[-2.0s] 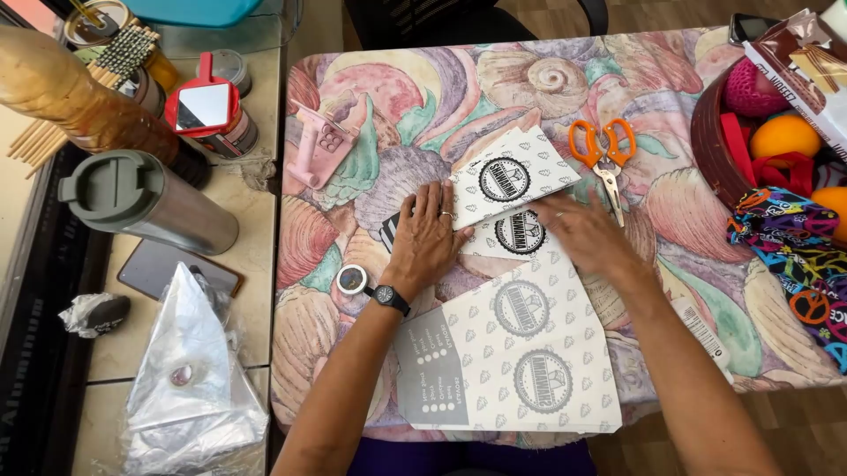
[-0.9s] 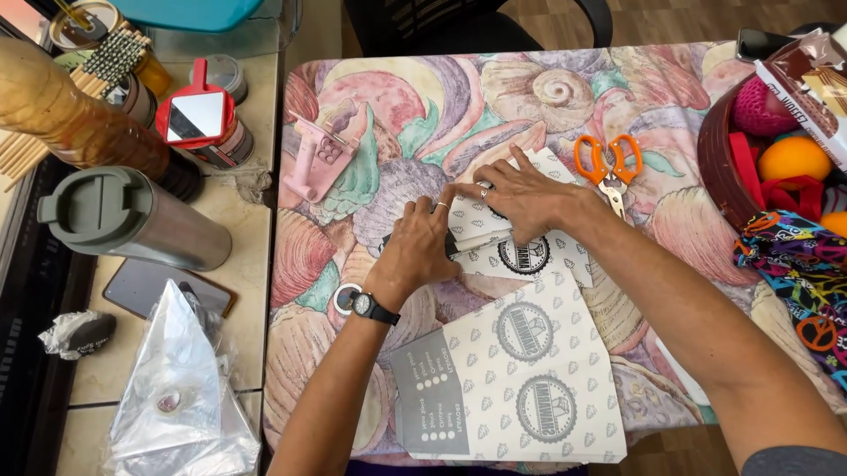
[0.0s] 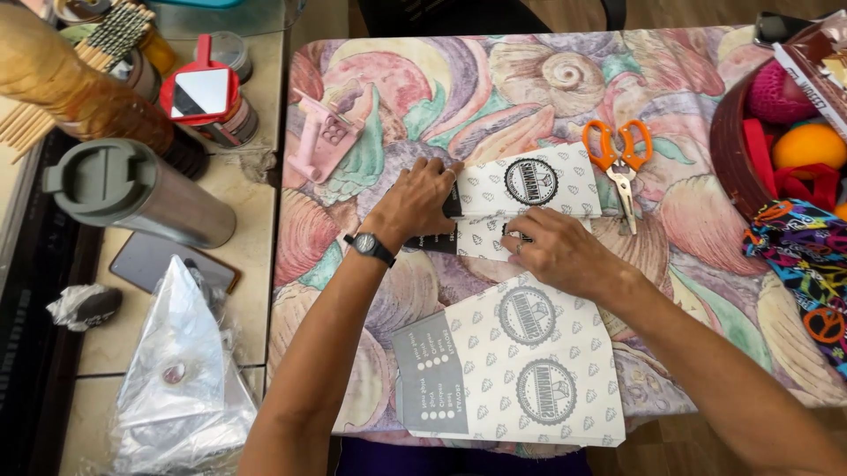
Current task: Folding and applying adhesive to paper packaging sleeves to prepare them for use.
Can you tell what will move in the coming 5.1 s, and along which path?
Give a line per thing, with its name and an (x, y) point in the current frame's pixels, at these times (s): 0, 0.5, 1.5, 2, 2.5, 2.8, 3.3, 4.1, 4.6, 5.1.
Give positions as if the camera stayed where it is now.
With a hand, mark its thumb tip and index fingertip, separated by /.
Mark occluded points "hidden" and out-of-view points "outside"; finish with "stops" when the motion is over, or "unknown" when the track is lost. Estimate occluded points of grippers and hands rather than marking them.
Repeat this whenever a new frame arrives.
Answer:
stack of folded shawarma paper sleeves: (500, 190) (498, 184) (492, 181) (493, 183) (499, 190) (549, 92) (500, 136) (502, 156) (423, 304) (297, 263)
left hand: (446, 223)/(455, 173) (449, 209)/(456, 160) (465, 212)/(463, 142) (456, 219)/(452, 166) (431, 203)/(467, 165) (509, 145)/(438, 76) (479, 188)/(459, 148) (486, 206)/(469, 182) (381, 327)/(386, 283) (268, 303)/(248, 267)
right hand: (510, 259)/(510, 247) (519, 255)/(524, 259) (504, 166)/(506, 145) (540, 219)/(494, 141) (523, 184)/(516, 155) (540, 144)/(559, 126) (479, 203)/(502, 148) (509, 207)/(535, 200) (434, 320)/(444, 335) (339, 300)/(342, 280)

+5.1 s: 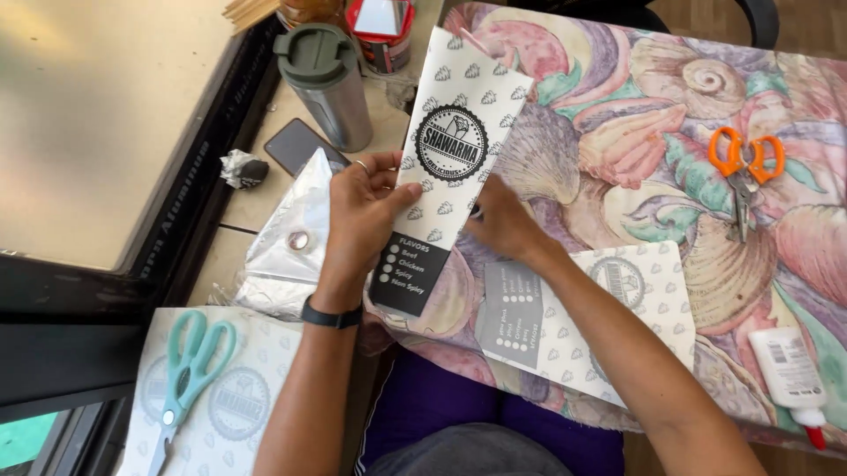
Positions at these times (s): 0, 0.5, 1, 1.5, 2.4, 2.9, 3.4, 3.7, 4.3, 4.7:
stack of folded shawarma paper sleeves: (442, 172) (441, 226) (439, 220) (437, 230) stops
unfolded printed paper sleeve sheets: (589, 324) (589, 324) (589, 324) (589, 324) (593, 318) (597, 317) (598, 317) (598, 314) stops
small round black and white container: (474, 210) (697, 198) stops
left hand: (424, 189)/(411, 159) (419, 234)/(412, 239) (470, 242)/(416, 176) (532, 329)/(501, 229) (506, 352)/(513, 280) (507, 354)/(509, 292) (499, 352)/(503, 293) (508, 352)/(507, 300) (513, 352)/(511, 326) (510, 353)/(508, 325)
right hand: (458, 220)/(464, 205) (689, 202)/(692, 188) (679, 207)/(719, 176) (666, 440)/(733, 365) (665, 406)/(701, 360) (662, 405)/(696, 367) (660, 419)/(694, 366) (660, 413)/(693, 368) (618, 383)/(629, 377) (616, 384)/(623, 377)

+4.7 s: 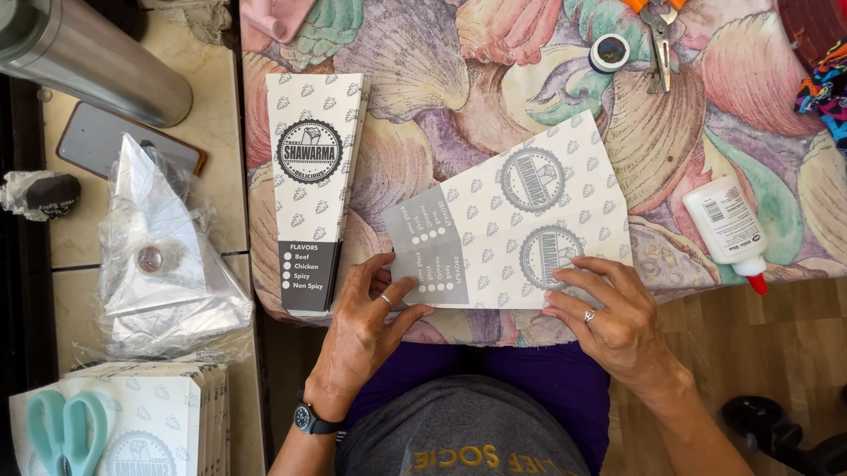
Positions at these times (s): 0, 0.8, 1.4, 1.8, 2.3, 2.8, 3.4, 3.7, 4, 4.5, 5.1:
stack of folded shawarma paper sleeves: (311, 190) (311, 190) (311, 190) (311, 190) (311, 190) (309, 183) (315, 192) (355, 207) (384, 222) (392, 233) (395, 235)
unfolded printed paper sleeve sheets: (513, 225) (513, 224) (515, 226) (513, 225) (514, 225) (519, 223) (512, 231) (532, 229) stops
left hand: (426, 309)/(413, 281) (463, 304)/(452, 296) (462, 303)/(453, 294) (459, 294)/(451, 294) (460, 306)/(452, 291) (342, 265)/(270, 239) (335, 271)/(287, 240) (367, 293)/(345, 255) (383, 319)/(350, 272) (397, 337)/(383, 267) (424, 333)/(353, 269)
right hand: (544, 304)/(550, 296) (549, 297)/(546, 297) (548, 300)/(546, 298) (534, 306)/(541, 293) (540, 291)/(544, 290) (529, 298)/(543, 290) (516, 300)/(516, 277) (434, 272)/(427, 227) (418, 239)/(411, 196) (413, 261)/(415, 207) (393, 302)/(436, 214)

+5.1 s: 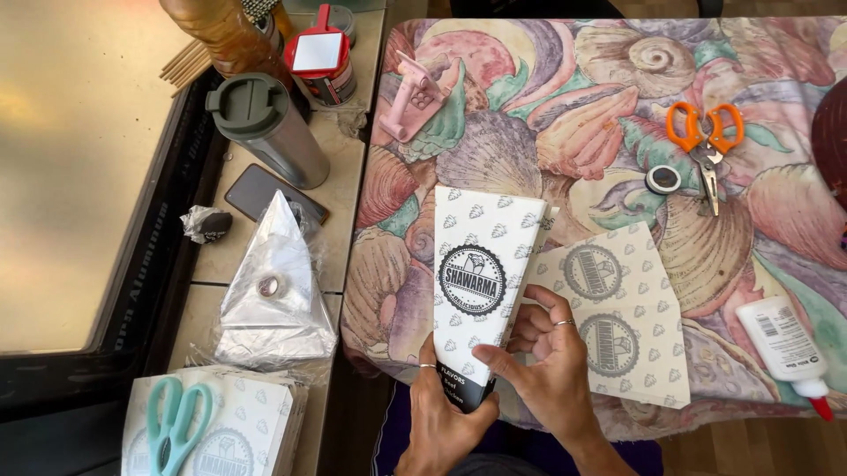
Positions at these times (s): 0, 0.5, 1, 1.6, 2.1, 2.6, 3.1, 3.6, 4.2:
stack of folded shawarma paper sleeves: (476, 301) (529, 331) (547, 337) (542, 332) (536, 340) stops
left hand: (491, 393)/(435, 325) (473, 392)/(534, 363) (552, 457)/(547, 401) (551, 415)/(516, 320) (550, 417)/(524, 334) (549, 417)/(524, 335) (549, 419)/(521, 334) (545, 417)/(518, 334) (540, 414)/(511, 333)
right hand: (478, 354)/(519, 288) (547, 352)/(560, 287) (542, 348)/(547, 313) (562, 361)/(578, 314) (555, 361)/(562, 318) (549, 362)/(559, 321) (551, 363)/(570, 321) (545, 363)/(559, 342) (547, 362)/(561, 341)

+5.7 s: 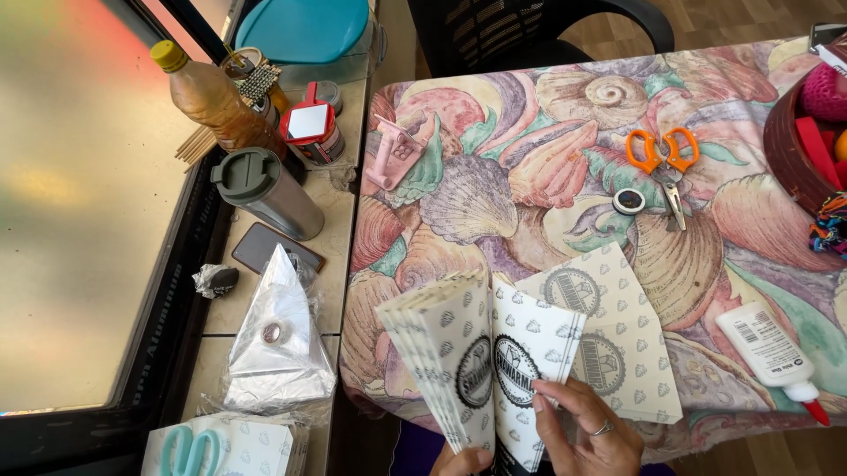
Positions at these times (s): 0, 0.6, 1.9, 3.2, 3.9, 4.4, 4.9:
stack of folded shawarma paper sleeves: (490, 383) (489, 390) (506, 389) (442, 389) (451, 388) (451, 390) (429, 379)
left hand: (483, 468)/(489, 469) (488, 447)/(510, 435) (460, 466)/(497, 405) (430, 398)/(451, 388) (436, 400)/(457, 365) (444, 401)/(457, 362) (436, 392)/(427, 360)
right hand: (536, 398)/(538, 385) (592, 368)/(603, 309) (541, 361)/(559, 311) (446, 412)/(447, 353) (460, 420)/(463, 375) (460, 419)/(465, 382) (450, 411)/(478, 337)

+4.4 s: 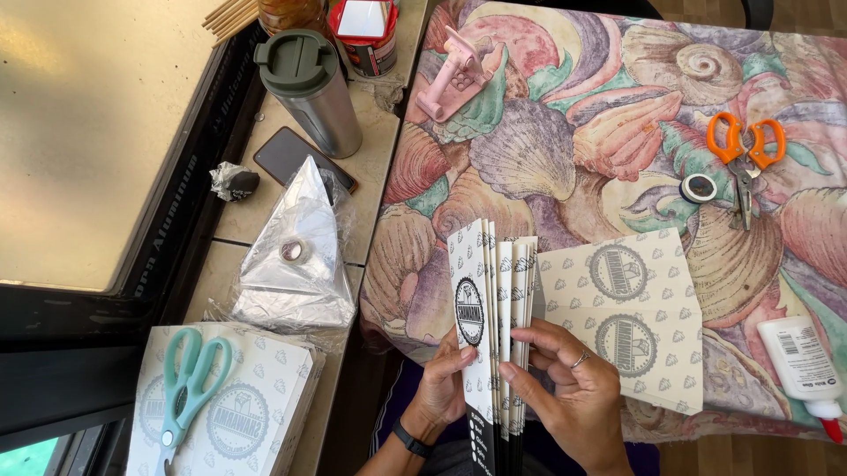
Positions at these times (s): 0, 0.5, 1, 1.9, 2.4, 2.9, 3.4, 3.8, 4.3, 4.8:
stack of folded shawarma paper sleeves: (487, 341) (468, 326) (427, 256) (421, 263) stops
unfolded printed paper sleeve sheets: (603, 312) (603, 312) (603, 312) (603, 312) (606, 312) (606, 311) (596, 313) (613, 315) (650, 302) (639, 301)
left hand: (476, 350)/(490, 314) (476, 341)/(467, 307) (426, 265)/(409, 229) (472, 286)/(422, 214) (506, 354)/(510, 289) (506, 357)/(507, 291) (511, 332)/(481, 284) (516, 330)/(476, 256) (541, 312)/(519, 286) (538, 309)/(515, 287)
right hand: (504, 372)/(516, 337) (495, 363)/(531, 293) (465, 279)/(490, 239) (650, 416)/(682, 353) (677, 405)/(702, 361) (682, 401)/(702, 372) (682, 349)/(704, 348) (715, 363)/(741, 342) (742, 368)/(807, 343) (695, 356)/(727, 329)

